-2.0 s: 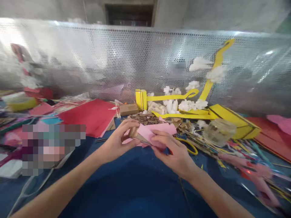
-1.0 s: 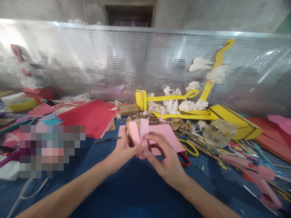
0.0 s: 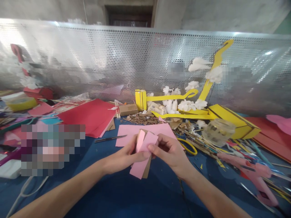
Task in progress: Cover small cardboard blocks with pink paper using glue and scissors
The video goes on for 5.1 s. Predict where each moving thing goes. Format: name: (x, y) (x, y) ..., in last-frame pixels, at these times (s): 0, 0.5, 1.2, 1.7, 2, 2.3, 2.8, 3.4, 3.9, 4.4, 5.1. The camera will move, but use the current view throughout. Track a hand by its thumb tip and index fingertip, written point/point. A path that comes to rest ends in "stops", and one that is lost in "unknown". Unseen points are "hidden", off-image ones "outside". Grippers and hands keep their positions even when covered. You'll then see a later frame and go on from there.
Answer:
small cardboard block partly covered in pink paper: (143, 148) (142, 150) (144, 147) (143, 148) (135, 142) (136, 142) (135, 138) (126, 138) (103, 110) (101, 109) (115, 127)
small pink paper strip: (144, 155) (145, 156) (145, 157) (145, 154) (138, 141) (139, 143) (146, 133) (178, 117) (164, 122) (158, 127) (159, 126)
large pink paper sheet with notched corner: (150, 132) (150, 132) (150, 132) (150, 132) (150, 132) (150, 132) (150, 132) (150, 132) (146, 141) (146, 147) (145, 143)
left hand: (150, 153)/(151, 138) (151, 160)/(150, 139) (151, 160)/(148, 136) (151, 157)/(148, 137) (145, 140)/(142, 132) (147, 141)/(142, 133) (143, 139)/(137, 128) (132, 136)/(133, 131) (102, 104)/(113, 106) (101, 103)/(109, 107) (119, 126)/(114, 124)
right hand: (148, 147)/(156, 151) (148, 146)/(156, 151) (148, 147)/(155, 151) (152, 142)/(154, 150) (151, 141)/(150, 148) (143, 150)/(149, 154) (149, 141)/(152, 148) (177, 124)/(177, 131) (168, 130)/(171, 137) (162, 134)/(170, 143) (162, 132)/(168, 142)

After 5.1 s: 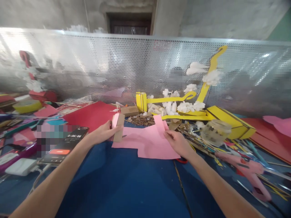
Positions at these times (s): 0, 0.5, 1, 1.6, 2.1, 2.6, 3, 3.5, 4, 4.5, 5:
small cardboard block partly covered in pink paper: (118, 127) (122, 132) (126, 137) (110, 112) (126, 123) (137, 134) (137, 138) (144, 140) (146, 142) (138, 141) (138, 141)
small pink paper strip: (160, 126) (158, 126) (162, 121) (156, 125) (160, 121) (161, 122) (146, 138) (146, 148) (148, 150) (141, 140) (141, 140)
large pink paper sheet with notched corner: (147, 141) (148, 142) (146, 138) (138, 141) (122, 136) stops
right hand: (162, 132)/(168, 141) (162, 133)/(167, 142) (165, 129)/(168, 137) (157, 131)/(165, 141) (160, 128)/(157, 132) (161, 131)/(162, 130) (147, 146)/(153, 153) (150, 144)/(153, 147) (150, 142)/(154, 149) (149, 143)/(152, 145) (145, 146)/(151, 149)

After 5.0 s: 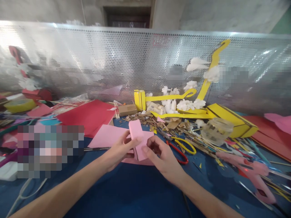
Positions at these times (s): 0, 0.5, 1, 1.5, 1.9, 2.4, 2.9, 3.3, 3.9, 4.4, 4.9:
small cardboard block partly covered in pink paper: (135, 142) (136, 142) (136, 140) (139, 152) (142, 134) (135, 124) (143, 131) (144, 133) (146, 134) (140, 135) (140, 137)
small pink paper strip: (139, 140) (139, 141) (138, 139) (147, 144) (157, 131) (153, 150) stops
pink hot glue gun: (250, 167) (250, 167) (250, 167) (250, 167) (250, 167) (250, 167) (263, 169) (274, 170) (201, 130) (174, 134) (174, 139)
left hand: (142, 137)/(140, 133) (142, 138)/(140, 133) (142, 137)/(139, 133) (149, 171)/(147, 135) (141, 139)/(135, 136) (134, 132)/(127, 129) (140, 136)/(136, 126) (141, 139)/(138, 129) (141, 141)/(138, 132) (138, 142)/(138, 131) (137, 142)/(140, 131)
right hand: (143, 147)/(148, 150) (142, 149)/(148, 150) (147, 143)/(146, 144) (145, 150)/(142, 133) (161, 135)/(151, 126) (165, 171)/(158, 152) unknown

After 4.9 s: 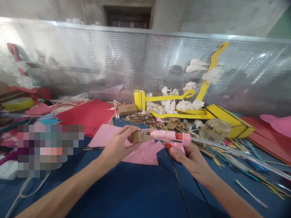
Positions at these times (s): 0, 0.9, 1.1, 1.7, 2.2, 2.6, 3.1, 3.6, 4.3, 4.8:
small cardboard block partly covered in pink paper: (140, 136) (140, 134) (140, 133) (140, 134) (140, 135) (140, 131) (139, 131) (140, 133) (138, 129) (139, 132)
left hand: (137, 142)/(140, 131) (136, 139)/(138, 129) (135, 138)/(137, 129) (137, 139)/(138, 129) (136, 140)/(138, 131) (135, 138)/(136, 128) (133, 137)/(135, 127) (135, 139)/(137, 130) (133, 135)/(133, 125) (134, 137)/(136, 128)
right hand: (169, 147)/(167, 151) (169, 149)/(173, 159) (168, 149)/(176, 161) (168, 148)/(177, 160) (169, 146)/(174, 156) (169, 146)/(170, 154) (168, 146)/(174, 157) (170, 144)/(173, 155) stops

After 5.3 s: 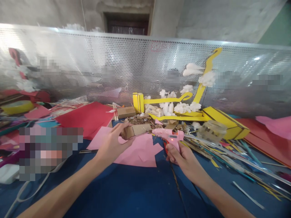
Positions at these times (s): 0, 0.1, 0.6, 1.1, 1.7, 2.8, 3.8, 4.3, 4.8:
small cardboard block partly covered in pink paper: (136, 131) (136, 131) (138, 133) (136, 131) (138, 134) (137, 130) (134, 125) (134, 125) (136, 127)
pink hot glue gun: (170, 136) (170, 135) (171, 135) (171, 134) (173, 133) (175, 133) (239, 160) (243, 167) (239, 167)
left hand: (131, 137)/(131, 126) (131, 137)/(132, 127) (132, 139)/(134, 130) (131, 137)/(132, 127) (133, 139)/(134, 130) (133, 138)/(131, 126) (131, 130)/(126, 123) (130, 130)/(126, 123) (132, 132)/(127, 125)
right hand: (167, 144)/(171, 155) (167, 143)/(171, 155) (169, 142)/(172, 153) (169, 142)/(172, 152) (170, 141)/(172, 150) (173, 139)/(174, 148) (231, 164)/(236, 173) (237, 176)/(240, 176) (223, 213)/(217, 202)

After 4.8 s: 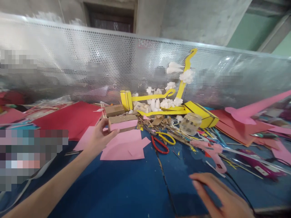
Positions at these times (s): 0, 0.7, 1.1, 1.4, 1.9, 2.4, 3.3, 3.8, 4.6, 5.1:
small cardboard block partly covered in pink paper: (123, 124) (123, 124) (123, 134) (123, 134) (123, 134) (123, 134) (124, 133) (125, 133) (125, 133) (124, 130)
small pink paper strip: (140, 145) (138, 147) (142, 134) (139, 136) (139, 136) (138, 135) (138, 135) (138, 135) (138, 135) (136, 129)
left hand: (120, 128)/(115, 122) (118, 129)/(115, 122) (121, 141)/(123, 130) (126, 141)/(127, 129) (124, 139)/(126, 128) (120, 139)/(125, 134) (121, 138)/(126, 136) (120, 138)/(127, 136) (121, 138)/(127, 136) (118, 134)/(123, 129)
right hand: (197, 186)/(193, 179) (144, 143)/(143, 144) (146, 134)/(147, 138) (144, 133)/(146, 137) (143, 133)/(145, 139) (142, 134)/(144, 137) (142, 132)/(144, 138) (142, 132)/(144, 138) (142, 133)/(144, 137) (148, 127)/(149, 125)

